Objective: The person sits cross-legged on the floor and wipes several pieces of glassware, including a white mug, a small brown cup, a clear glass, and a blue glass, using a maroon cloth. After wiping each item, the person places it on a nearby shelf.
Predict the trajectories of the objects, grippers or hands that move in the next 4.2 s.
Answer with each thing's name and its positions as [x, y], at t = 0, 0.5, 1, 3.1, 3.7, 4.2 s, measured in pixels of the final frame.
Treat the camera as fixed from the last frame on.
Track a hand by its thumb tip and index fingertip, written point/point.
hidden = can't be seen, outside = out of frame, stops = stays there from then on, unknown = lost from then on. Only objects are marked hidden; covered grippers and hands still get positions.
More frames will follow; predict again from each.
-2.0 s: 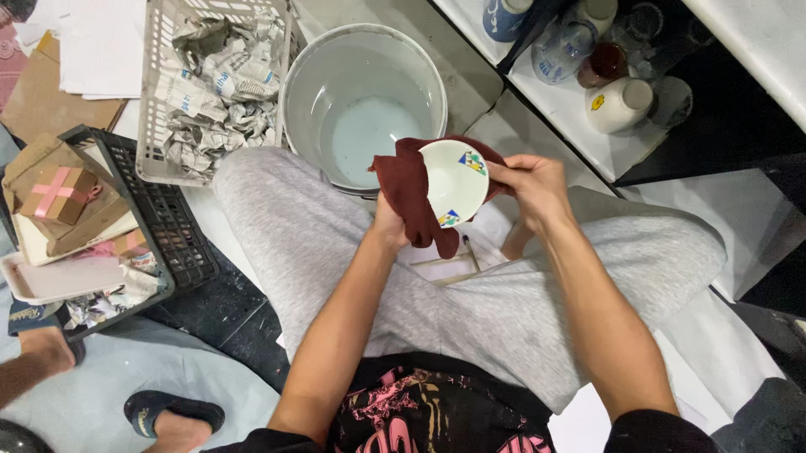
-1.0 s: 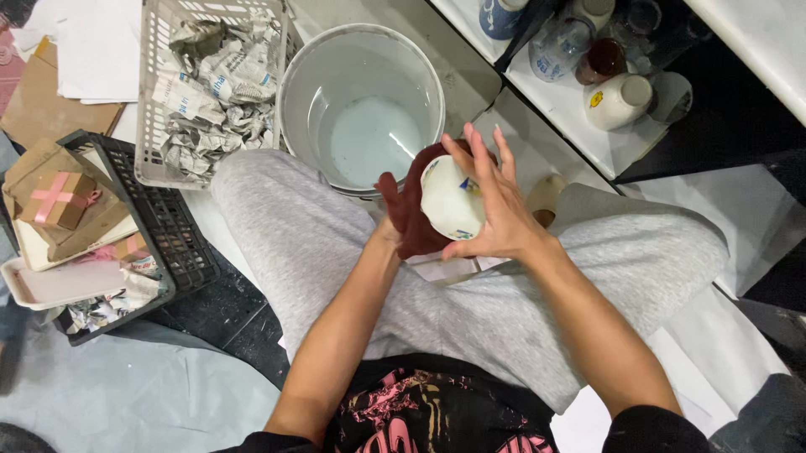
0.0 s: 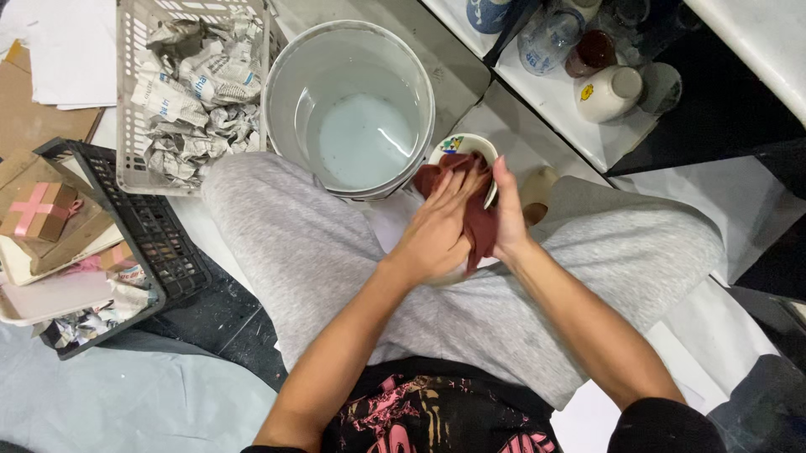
maroon cloth: [469, 208] [456, 204] [469, 201] [426, 195] [382, 172] [426, 189]
left hand: [473, 225]/[477, 168] [465, 227]/[480, 186] [476, 227]/[484, 188] [382, 170]/[434, 159] [354, 164]/[398, 141] [377, 153]/[449, 146]
right hand: [507, 158]/[449, 159] [482, 172]/[467, 154] [484, 173]/[451, 174] outside [569, 128]/[590, 118] [576, 103]/[641, 77]

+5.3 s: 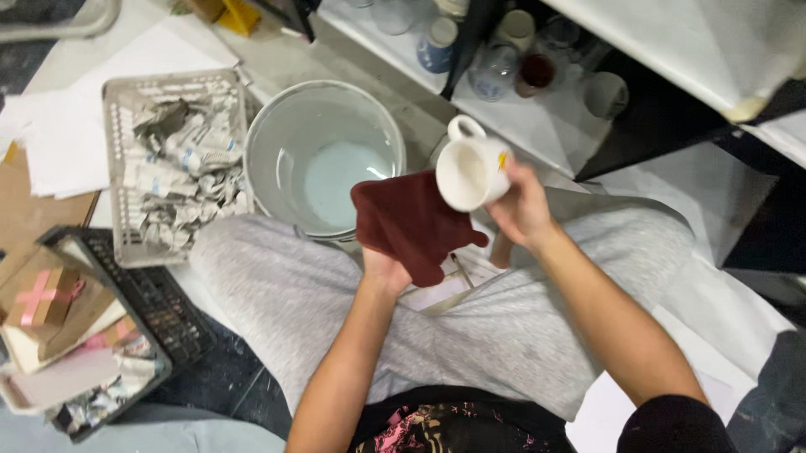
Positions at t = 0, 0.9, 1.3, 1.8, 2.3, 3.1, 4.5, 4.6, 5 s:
maroon cloth: [411, 224] [378, 229] [379, 241] [377, 238] [376, 234] [384, 227] [417, 259] stops
white mug with yellow cartoon: [472, 171] [402, 220] [406, 230] [408, 229] [403, 222] [416, 241] [428, 239] [424, 239] [431, 237]
left hand: [364, 194]/[407, 179] [371, 197]/[399, 173] [387, 205]/[421, 195] [384, 202]/[412, 196] [368, 199]/[408, 177] [390, 203]/[417, 191] [438, 243]/[441, 220] stops
right hand: [508, 165]/[479, 147] [437, 250]/[430, 174] [431, 271]/[424, 193] [445, 260]/[434, 212] [408, 267]/[433, 176] [421, 278]/[415, 203] [435, 271]/[418, 210] [432, 272]/[417, 206] [427, 271]/[424, 208]

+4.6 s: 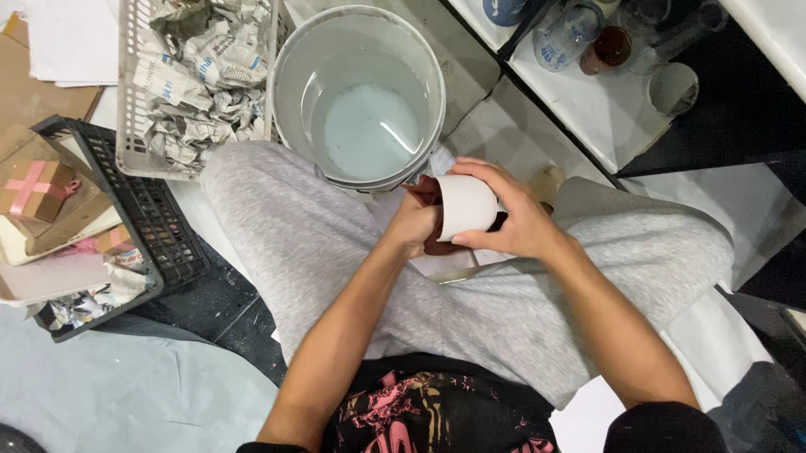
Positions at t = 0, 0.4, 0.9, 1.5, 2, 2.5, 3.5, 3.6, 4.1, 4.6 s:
maroon cloth: [433, 216] [437, 221] [436, 234] [432, 229] [443, 227] [448, 227] [454, 218] [454, 223] [454, 220] [420, 183]
white mug with yellow cartoon: [466, 208] [475, 206] [461, 193] [456, 184] [476, 207] [486, 236] [489, 204] [485, 208] [493, 209] [496, 196]
left hand: [460, 206]/[466, 184] [459, 209]/[468, 189] [456, 192]/[459, 172] [451, 184]/[462, 181] [468, 211]/[474, 195] [462, 225]/[474, 213] [477, 234]/[482, 203] [475, 243]/[484, 200] [478, 232]/[487, 212] [391, 151]/[429, 148]
right hand: [460, 244]/[459, 169] [456, 241]/[468, 173] [455, 223]/[463, 153] [451, 241]/[474, 213] [472, 195]/[477, 187] [474, 176]/[449, 191] [508, 149]/[481, 161] [503, 154]/[478, 168] [499, 175]/[494, 192] [500, 166]/[505, 184]

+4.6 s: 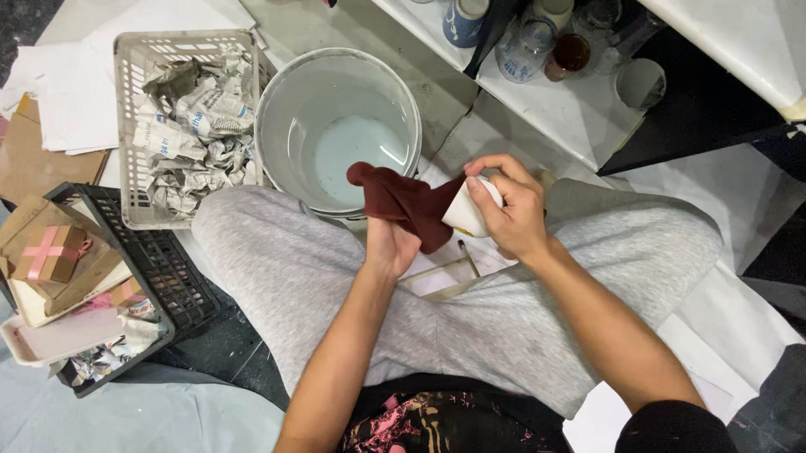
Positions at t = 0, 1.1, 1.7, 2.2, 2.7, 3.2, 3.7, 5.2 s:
maroon cloth: [403, 204] [418, 202] [452, 224] [401, 204] [389, 188] [393, 192] [419, 231] [450, 227]
white mug with yellow cartoon: [471, 209] [455, 229] [480, 226] [436, 228] [428, 199] [441, 214] [455, 191] hidden
left hand: [371, 177]/[408, 170] [433, 205]/[440, 199] [461, 239]/[458, 244] [403, 195]/[412, 187] [390, 190]/[405, 174] [397, 184]/[403, 162] [403, 195]/[431, 187] [429, 218]/[439, 204]
right hand: [471, 181]/[480, 197] [455, 184]/[455, 209] [469, 176]/[460, 185] [433, 212]/[436, 218] [461, 180]/[454, 189] [471, 189]/[473, 205] [500, 178]/[491, 199] outside/[682, 10]

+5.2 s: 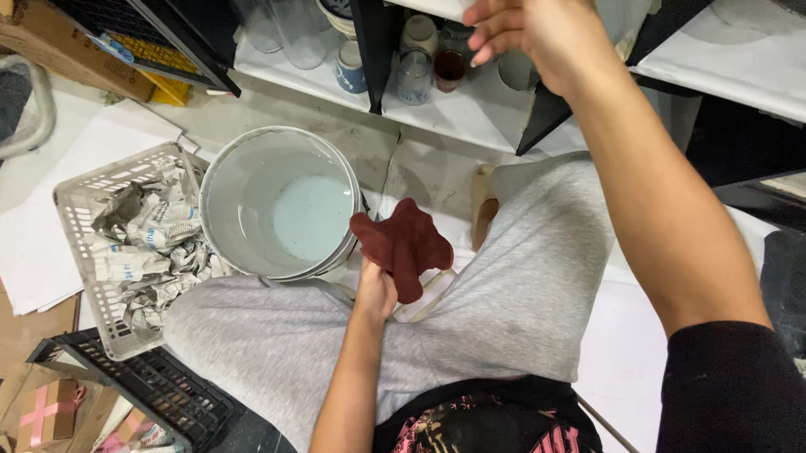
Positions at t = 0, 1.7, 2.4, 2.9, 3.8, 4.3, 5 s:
maroon cloth: [403, 245] [393, 249] [388, 312] [373, 251] [350, 251] [343, 250] [338, 254]
small brown cup: [450, 69] hidden [435, 68] [454, 81] [358, 262] [360, 242] [350, 240]
left hand: [379, 246]/[387, 229] [353, 249]/[386, 221] [350, 262]/[375, 243] [356, 237]/[385, 222] [337, 228]/[369, 214] [343, 233]/[369, 213] [331, 233]/[363, 211]
right hand: outside/[482, 7] [394, 2]/[413, 34] [438, 90]/[448, 63] [451, 92]/[457, 83] [381, 278]/[355, 205] [378, 253]/[365, 202] [371, 233]/[362, 193]

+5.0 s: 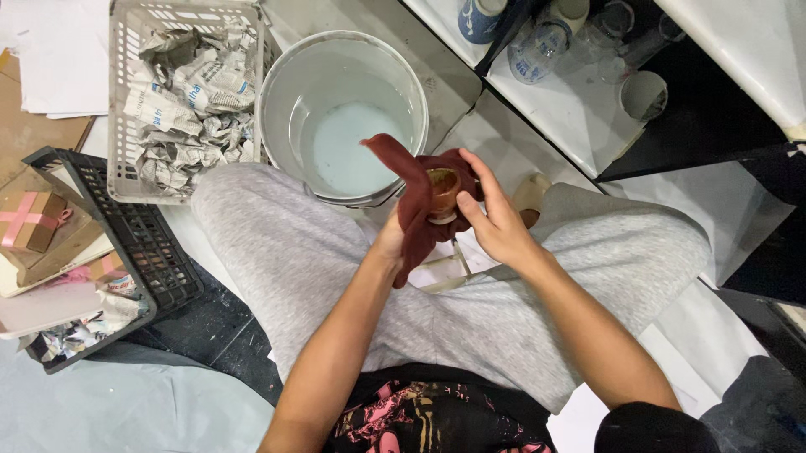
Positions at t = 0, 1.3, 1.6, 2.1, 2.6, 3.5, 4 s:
maroon cloth: [413, 201] [435, 212] [436, 211] [435, 212] [433, 212] [442, 225] [425, 185]
small brown cup: [441, 194] [469, 216] [464, 215] [464, 223] [466, 216] [467, 208] [494, 189]
left hand: [422, 178]/[455, 170] [439, 222]/[445, 220] [435, 222]/[440, 217] [442, 219]/[447, 206] [438, 214]/[439, 220] [449, 219]/[453, 201] [442, 208]/[430, 172]
right hand: [458, 196]/[464, 152] [472, 244]/[462, 194] [468, 229]/[472, 188] [467, 193]/[462, 194] [469, 181]/[464, 213] [470, 174]/[468, 182] [502, 154]/[491, 168]

